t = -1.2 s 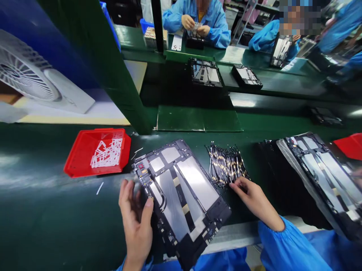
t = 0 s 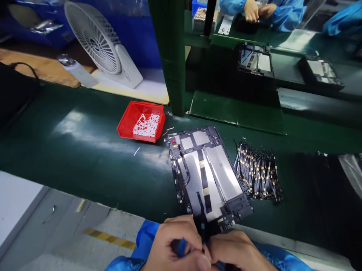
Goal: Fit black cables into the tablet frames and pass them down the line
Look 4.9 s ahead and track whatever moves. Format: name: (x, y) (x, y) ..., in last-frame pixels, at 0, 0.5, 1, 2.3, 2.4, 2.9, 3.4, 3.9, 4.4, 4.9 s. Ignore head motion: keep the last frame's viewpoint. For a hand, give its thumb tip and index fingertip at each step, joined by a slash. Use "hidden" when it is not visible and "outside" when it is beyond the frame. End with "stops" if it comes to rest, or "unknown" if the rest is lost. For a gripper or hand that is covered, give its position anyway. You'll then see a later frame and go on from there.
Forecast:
thin black flex cable: (202, 217) (221, 196) (212, 186) (192, 181) (193, 180) (192, 221) (186, 224) (190, 206) (193, 194) (194, 192)
white backing strip: hidden hidden hidden hidden hidden (187, 234) (167, 247) (145, 115) hidden hidden
left hand: (207, 258)/(205, 262) (190, 253)/(191, 222) (176, 237)/(186, 246) (184, 210)/(183, 216) (183, 208)/(184, 216) (184, 246)/(186, 236) (184, 229)/(189, 215) (187, 221)/(194, 216) (189, 189)/(193, 188) (188, 186)/(194, 186)
right hand: outside (207, 204)/(206, 206) (204, 209)/(199, 213) (197, 206)/(194, 210) (198, 207)/(193, 211) (190, 217)/(190, 218) (192, 244)/(182, 246) (141, 117)/(144, 117) (205, 213)/(198, 210) (205, 209)/(199, 208)

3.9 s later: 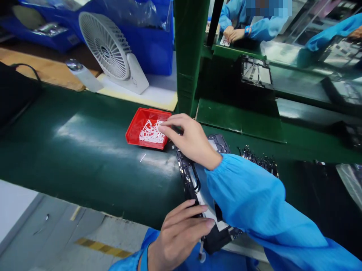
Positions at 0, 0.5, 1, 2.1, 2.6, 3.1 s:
thin black flex cable: (206, 215) (206, 202) (206, 201) (205, 192) (205, 183) (204, 183)
left hand: (201, 230)/(211, 226) (201, 198)/(205, 197) (200, 195)/(206, 194) (206, 178)/(207, 179) (205, 179)/(204, 153) (200, 202)/(203, 166)
right hand: (158, 128)/(158, 127) (218, 222)/(213, 219) (217, 218)/(212, 217) (215, 212)/(212, 218) (215, 211)/(209, 215) unknown

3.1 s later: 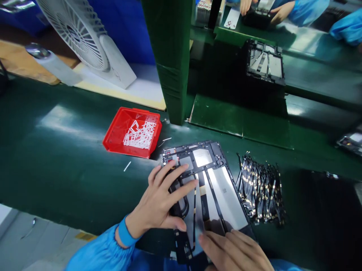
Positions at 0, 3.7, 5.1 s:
thin black flex cable: hidden outside (196, 195)
left hand: (187, 239)/(195, 184) outside (163, 250)/(172, 251)

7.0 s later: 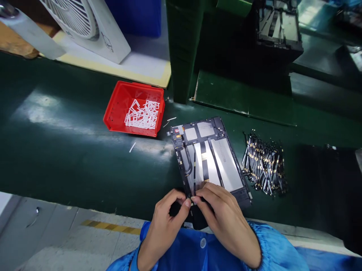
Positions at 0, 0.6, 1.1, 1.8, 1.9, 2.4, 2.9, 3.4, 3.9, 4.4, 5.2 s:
thin black flex cable: (194, 173) (190, 214) (199, 224) (196, 189) (196, 186) (195, 184) (195, 185) (196, 183) (196, 176) (196, 176) (197, 165)
white backing strip: hidden (185, 220) (196, 269) hidden hidden hidden hidden hidden hidden hidden hidden
left hand: (189, 200)/(187, 208) (185, 222)/(187, 218) (188, 220)/(199, 212) (191, 181)/(192, 180) (191, 180)/(192, 179) (191, 176)/(192, 177) (191, 178)/(193, 177) (197, 171)/(200, 170) (200, 162)/(200, 162) (199, 161)/(200, 163) (193, 201)/(198, 172)
right hand: (199, 199)/(195, 203) (192, 216)/(191, 217) (206, 234)/(200, 236) (214, 195)/(201, 185) (210, 203)/(202, 199) (209, 199)/(201, 199) (206, 199)/(198, 198) (204, 201)/(198, 202) (204, 198)/(197, 199) (204, 200)/(196, 199) (206, 194)/(198, 196)

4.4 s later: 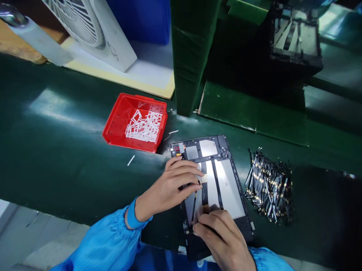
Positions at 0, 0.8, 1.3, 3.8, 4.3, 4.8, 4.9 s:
thin black flex cable: (195, 203) (197, 187) (198, 190) hidden hidden hidden hidden
left hand: (200, 186)/(200, 188) (190, 231)/(197, 197) (189, 188)/(200, 172) (214, 183)/(211, 169) unknown
right hand: (202, 234)/(194, 229) (204, 229)/(195, 227) outside/(192, 220) unknown

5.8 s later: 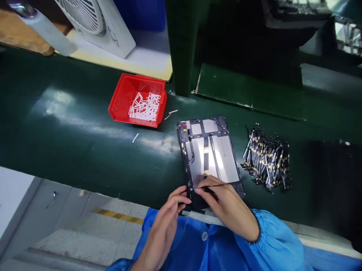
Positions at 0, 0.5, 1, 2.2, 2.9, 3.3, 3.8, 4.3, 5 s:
thin black flex cable: (218, 184) (211, 167) (200, 167) (190, 192) (190, 187) (191, 184) (195, 173) (195, 173) (197, 165)
white backing strip: hidden hidden hidden (184, 199) (183, 162) hidden hidden hidden hidden
left hand: (174, 201)/(187, 204) (185, 185)/(188, 180) (184, 185)/(188, 181) (182, 206)/(186, 198) (188, 193)/(197, 191) (185, 183)/(190, 184) (191, 170)/(194, 170) (191, 171)/(194, 170) (199, 154)/(202, 154)
right hand: (201, 187)/(198, 191) (199, 181)/(196, 185) (197, 185)/(194, 187) (190, 191)/(190, 191) (181, 151)/(174, 151) (176, 125)/(173, 110) (205, 186)/(197, 185) (203, 185)/(197, 184) (201, 184)/(197, 184)

